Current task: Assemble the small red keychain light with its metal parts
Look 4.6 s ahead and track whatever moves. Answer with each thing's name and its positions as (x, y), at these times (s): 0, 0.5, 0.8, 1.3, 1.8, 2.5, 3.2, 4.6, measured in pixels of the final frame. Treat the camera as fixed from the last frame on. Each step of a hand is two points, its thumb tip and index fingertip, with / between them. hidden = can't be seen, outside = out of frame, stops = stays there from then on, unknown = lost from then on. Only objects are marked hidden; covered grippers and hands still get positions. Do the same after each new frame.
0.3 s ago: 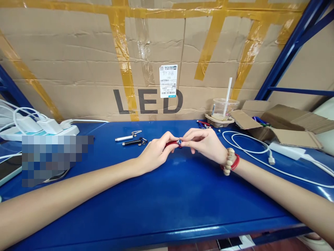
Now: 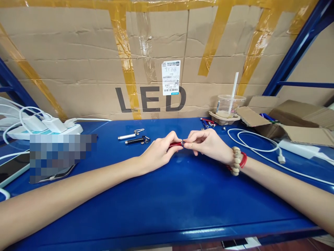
left hand: (182, 147)/(179, 146) (181, 146)/(180, 145) (183, 145)/(187, 137) (181, 142)/(188, 139) (182, 146)/(187, 148) (179, 140)/(184, 142) (181, 145)/(186, 148) (182, 149)/(180, 147)
right hand: (183, 147)/(186, 148) (181, 142)/(185, 148) (184, 140)/(188, 146) (182, 137)/(190, 145) (181, 146)/(192, 148) (181, 138)/(184, 139) (187, 143)/(186, 149) (181, 147)/(186, 151)

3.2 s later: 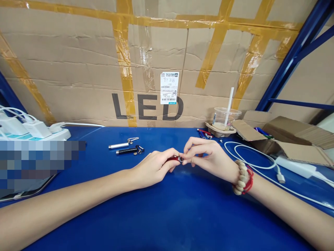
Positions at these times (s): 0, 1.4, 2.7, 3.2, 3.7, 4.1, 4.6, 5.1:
small red keychain light: (175, 158) (172, 160) (169, 153) (176, 150) (172, 154) (174, 150) (173, 150) (172, 149)
left hand: (177, 160)/(182, 162) (177, 164)/(176, 161) (175, 154)/(179, 154) (177, 150)/(181, 150) (175, 154)/(179, 154) (174, 154)/(176, 155) (171, 154)/(176, 153) (171, 153)/(177, 147)
right hand: (184, 158)/(183, 164) (177, 162)/(183, 166) (182, 156)/(178, 157) (183, 151)/(181, 154) (179, 156)/(175, 156) (178, 146)/(177, 148) stops

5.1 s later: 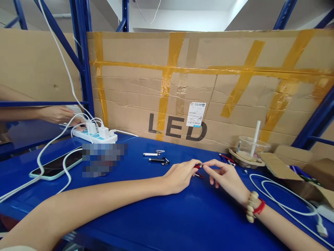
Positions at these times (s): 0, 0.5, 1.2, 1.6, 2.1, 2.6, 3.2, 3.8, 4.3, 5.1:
small red keychain light: (198, 166) (198, 167) (199, 168) (199, 169) (198, 171) (198, 171) (198, 171) (198, 170) (198, 169) (201, 173)
left hand: (197, 169)/(203, 165) (197, 170)/(203, 166) (198, 170)/(203, 168) (199, 170)/(202, 170) (198, 172)/(203, 171) (199, 173)/(202, 171) (199, 173)/(203, 171) (199, 173)/(203, 171) (198, 172)/(204, 168) (198, 174)/(200, 178)
right hand: (203, 166)/(202, 167) (201, 167)/(200, 170) (202, 166)/(202, 172) (201, 168)/(202, 175) (201, 168)/(204, 179) (200, 171)/(203, 180) (201, 169)/(204, 182) (200, 168)/(203, 181) (201, 168)/(202, 173) (206, 176)/(204, 177)

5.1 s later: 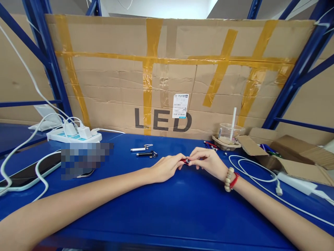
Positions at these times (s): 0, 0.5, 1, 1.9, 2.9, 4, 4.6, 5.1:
left hand: (183, 162)/(185, 165) (183, 162)/(185, 163) (184, 162)/(189, 157) (185, 162)/(191, 158) (183, 161)/(187, 165) (184, 163)/(188, 163) (184, 161)/(188, 163) (184, 160)/(186, 162)

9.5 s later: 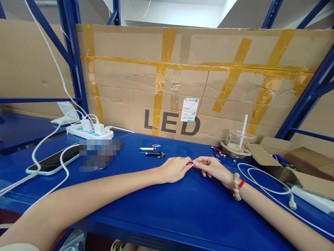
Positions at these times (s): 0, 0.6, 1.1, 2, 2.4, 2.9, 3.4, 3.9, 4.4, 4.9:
left hand: (192, 165)/(191, 167) (192, 165)/(191, 167) (192, 165)/(191, 168) (191, 162)/(191, 164) (192, 165)/(191, 164) (193, 163)/(195, 160) (193, 162)/(197, 162) (194, 164)/(195, 163) stops

